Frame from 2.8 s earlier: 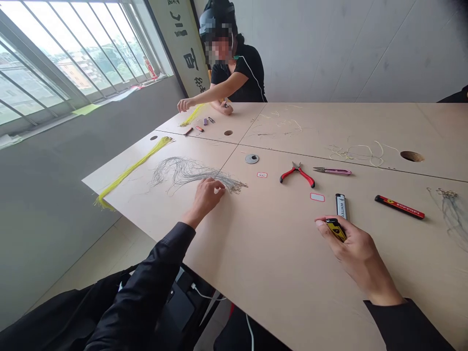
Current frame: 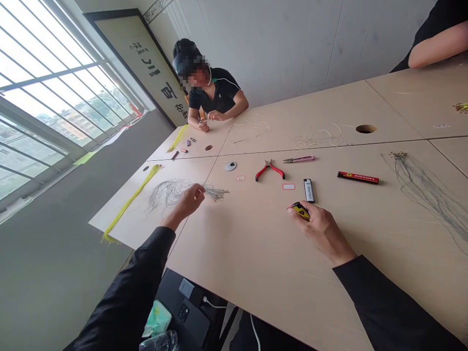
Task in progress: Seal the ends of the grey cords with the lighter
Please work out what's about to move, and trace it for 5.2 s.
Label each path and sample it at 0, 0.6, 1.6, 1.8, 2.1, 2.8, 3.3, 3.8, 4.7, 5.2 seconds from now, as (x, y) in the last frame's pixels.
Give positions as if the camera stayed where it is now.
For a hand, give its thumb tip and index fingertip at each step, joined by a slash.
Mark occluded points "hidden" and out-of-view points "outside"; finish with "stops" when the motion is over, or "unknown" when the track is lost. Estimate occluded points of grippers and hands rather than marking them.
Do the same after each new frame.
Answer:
yellow and black lighter: (301, 211) (301, 210) (301, 211) (301, 211) (301, 211) (301, 211) (306, 207) (327, 197) (324, 199) (318, 201)
thin grey cord: hidden hidden hidden hidden hidden hidden (211, 195) (242, 195) (239, 196) (238, 196)
left hand: (201, 196)/(204, 195) (205, 202)/(205, 205) (208, 200)/(208, 204) (208, 201)/(208, 206) (209, 201)/(208, 205) (210, 201)/(210, 203) (254, 195)/(255, 198) (296, 194)/(297, 197) (299, 199)/(301, 200) (300, 195)/(299, 202)
right hand: (289, 209)/(295, 218) (288, 209)/(299, 219) (289, 209)/(299, 219) (289, 208)/(299, 219) (289, 209)/(300, 219) (289, 209)/(298, 219) (294, 204)/(292, 209) (311, 191)/(320, 206) (307, 195)/(314, 207) (302, 199)/(306, 208)

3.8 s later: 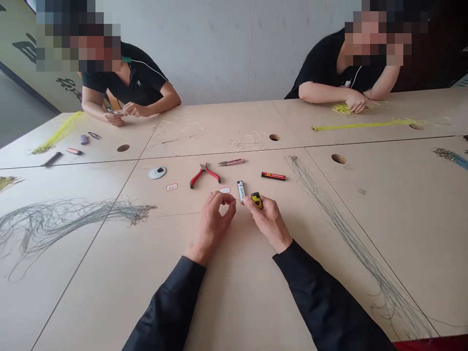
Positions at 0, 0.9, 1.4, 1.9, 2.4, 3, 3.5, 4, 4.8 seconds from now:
yellow and black lighter: (257, 201) (255, 203) (251, 206) (253, 205) (253, 205) (254, 205) (254, 205) (252, 206) (249, 209)
left hand: (232, 202)/(233, 205) (235, 206)/(237, 208) (236, 203)/(236, 209) (237, 205)/(237, 208) stops
right hand: (244, 198)/(253, 210) (241, 202)/(248, 212) (237, 207)/(242, 214) (239, 205)/(247, 214) (240, 204)/(248, 214) (241, 207)/(243, 212) (241, 207)/(244, 213) (241, 207)/(244, 214) (246, 197)/(247, 215)

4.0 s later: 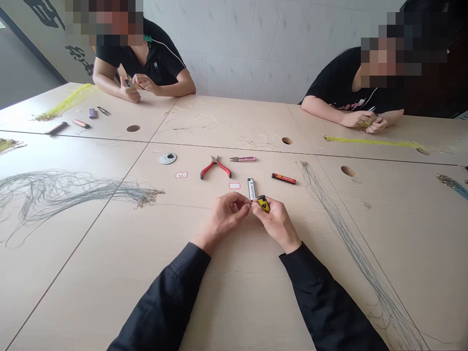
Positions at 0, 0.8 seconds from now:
right hand: (252, 203)/(254, 210) (260, 194)/(257, 211)

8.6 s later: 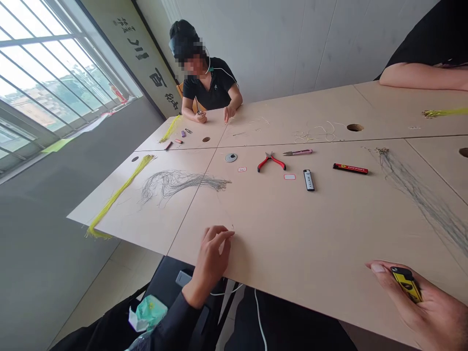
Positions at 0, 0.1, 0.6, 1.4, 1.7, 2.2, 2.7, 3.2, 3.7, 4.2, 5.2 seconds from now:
yellow and black lighter: (406, 284) (402, 281) (399, 281) (309, 188) (313, 189) (315, 192) (316, 192) (309, 195) (307, 195) (310, 196) (394, 173)
thin grey cord: (212, 202) (212, 202) (210, 197) (238, 189) (242, 185) (244, 185) (246, 185) (247, 186) (246, 186) (245, 188) (275, 182)
left hand: (224, 233)/(230, 230) (225, 235)/(231, 232) (234, 217)/(234, 221) (289, 183)/(289, 188) (296, 186)/(295, 190) (298, 192)/(298, 194) (298, 192)/(297, 195) (297, 189)/(295, 193) (301, 193)/(299, 197) stops
right hand: (372, 267)/(372, 270) (371, 267)/(371, 269) (369, 267)/(367, 268) (298, 186)/(295, 190) (301, 187)/(301, 195) (304, 190)/(303, 196) (305, 191)/(308, 199) (309, 185)/(311, 204) (308, 189)/(314, 205) (310, 186)/(314, 204) (348, 175)/(349, 183)

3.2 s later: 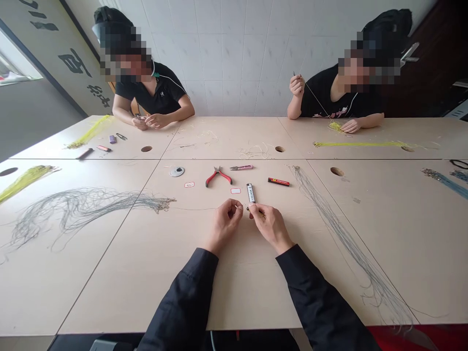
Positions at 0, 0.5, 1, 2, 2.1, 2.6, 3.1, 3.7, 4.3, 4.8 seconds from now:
yellow and black lighter: (252, 212) (251, 211) (253, 211) (303, 190) hidden hidden hidden (298, 164) (268, 203) (267, 202)
thin grey cord: (192, 209) (190, 209) (189, 211) (220, 203) hidden hidden hidden (328, 228) hidden hidden
left hand: (242, 206)/(241, 210) (245, 210)/(244, 213) (243, 212)/(243, 215) (245, 210)/(245, 213) (246, 210)/(246, 213) (247, 217)/(249, 219) (245, 215)/(247, 219) (245, 215)/(248, 219) (160, 219)/(164, 212) (160, 222)/(171, 215)
right hand: (251, 202)/(254, 219) (251, 206)/(257, 219) (252, 203)/(256, 219) (277, 193)/(278, 199) unknown

